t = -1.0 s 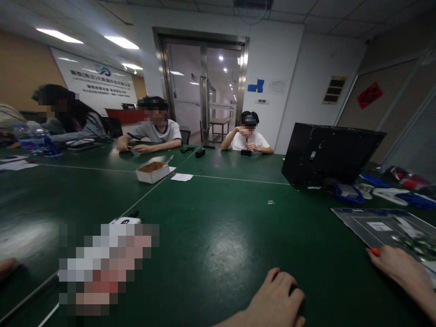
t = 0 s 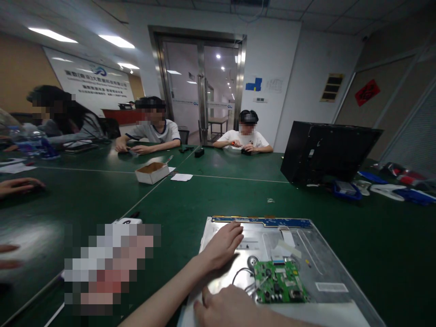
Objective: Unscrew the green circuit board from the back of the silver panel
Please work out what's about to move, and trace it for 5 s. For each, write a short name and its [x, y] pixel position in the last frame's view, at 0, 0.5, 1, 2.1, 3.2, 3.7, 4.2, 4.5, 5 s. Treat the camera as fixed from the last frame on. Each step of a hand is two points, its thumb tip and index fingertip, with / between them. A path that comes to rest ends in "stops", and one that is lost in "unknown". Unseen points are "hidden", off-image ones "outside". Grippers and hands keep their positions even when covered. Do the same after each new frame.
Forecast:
silver display panel: [271, 271] [243, 270] [236, 270] stops
orange-handled screwdriver: [290, 266] [281, 251] [282, 246] [282, 250] [280, 248] [277, 251] [264, 246] [230, 246] [240, 244]
left hand: [241, 236]/[246, 234] [216, 243]/[223, 233] [208, 239]/[216, 235] [215, 249]/[216, 254] [213, 248]/[214, 253] [212, 255]/[212, 257] [212, 281]/[217, 280] [213, 283]/[218, 284] [216, 280]/[215, 282]
right hand: outside/[200, 316] [273, 265]/[265, 249] [273, 255]/[269, 251] [275, 252]/[274, 256] [275, 247]/[269, 250] [277, 251]/[268, 250] [264, 246]/[255, 247] [230, 250]/[225, 249] [236, 249]/[230, 246]

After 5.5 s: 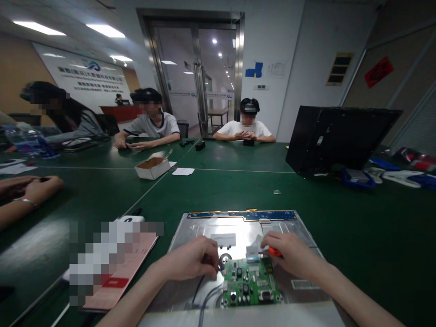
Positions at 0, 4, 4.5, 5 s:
orange-handled screwdriver: [275, 252] hidden [393, 291] [271, 271]

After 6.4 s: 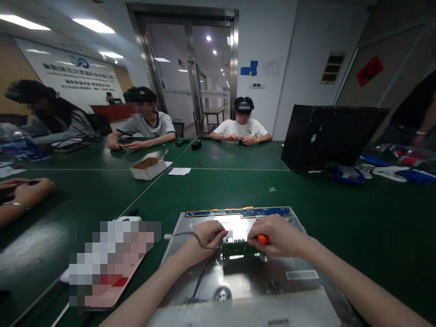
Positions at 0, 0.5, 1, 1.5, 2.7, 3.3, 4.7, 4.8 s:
green circuit board: [242, 248] [244, 276] stops
orange-handled screwdriver: [263, 240] [262, 292] [264, 294] [289, 229] [277, 238] [277, 238] [247, 232] [247, 232]
left hand: [226, 231]/[224, 242] [227, 235]/[224, 243] [227, 240]/[226, 243] [222, 232]/[224, 237] [224, 251]/[225, 253] [225, 258]/[227, 258] [222, 260]/[227, 261] [222, 260]/[227, 260]
right hand: [253, 245]/[253, 250] [256, 300]/[254, 292] [261, 296]/[255, 294] [289, 207]/[274, 220] [275, 215]/[266, 234] [274, 216]/[266, 233] [249, 211]/[246, 227] [249, 211]/[246, 226]

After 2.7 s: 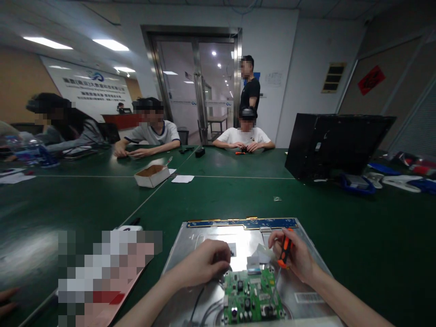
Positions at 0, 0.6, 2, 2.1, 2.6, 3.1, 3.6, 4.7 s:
orange-handled screwdriver: [284, 253] [284, 253] [252, 246] [252, 246] [251, 245] [252, 238] [253, 228] [231, 243]
left hand: [227, 267]/[229, 269] [228, 275]/[230, 274] [225, 277]/[230, 277] stops
right hand: [281, 228]/[272, 248] [280, 228]/[272, 247] [254, 223]/[250, 240] [254, 223]/[250, 239] [253, 222]/[249, 240] [252, 227]/[252, 235] [245, 228]/[250, 218] [232, 254]/[225, 244]

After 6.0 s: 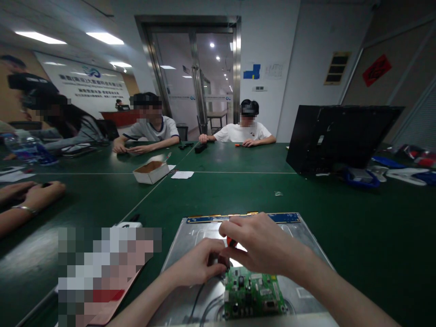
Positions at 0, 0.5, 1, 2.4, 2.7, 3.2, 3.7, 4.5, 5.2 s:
right hand: [225, 250]/[226, 245] [229, 251]/[229, 246] [233, 253]/[232, 248] [234, 254]/[231, 249] [236, 255]/[232, 248] [239, 254]/[233, 247] [237, 257]/[232, 249] [233, 257]/[232, 246] [233, 249]/[232, 244]

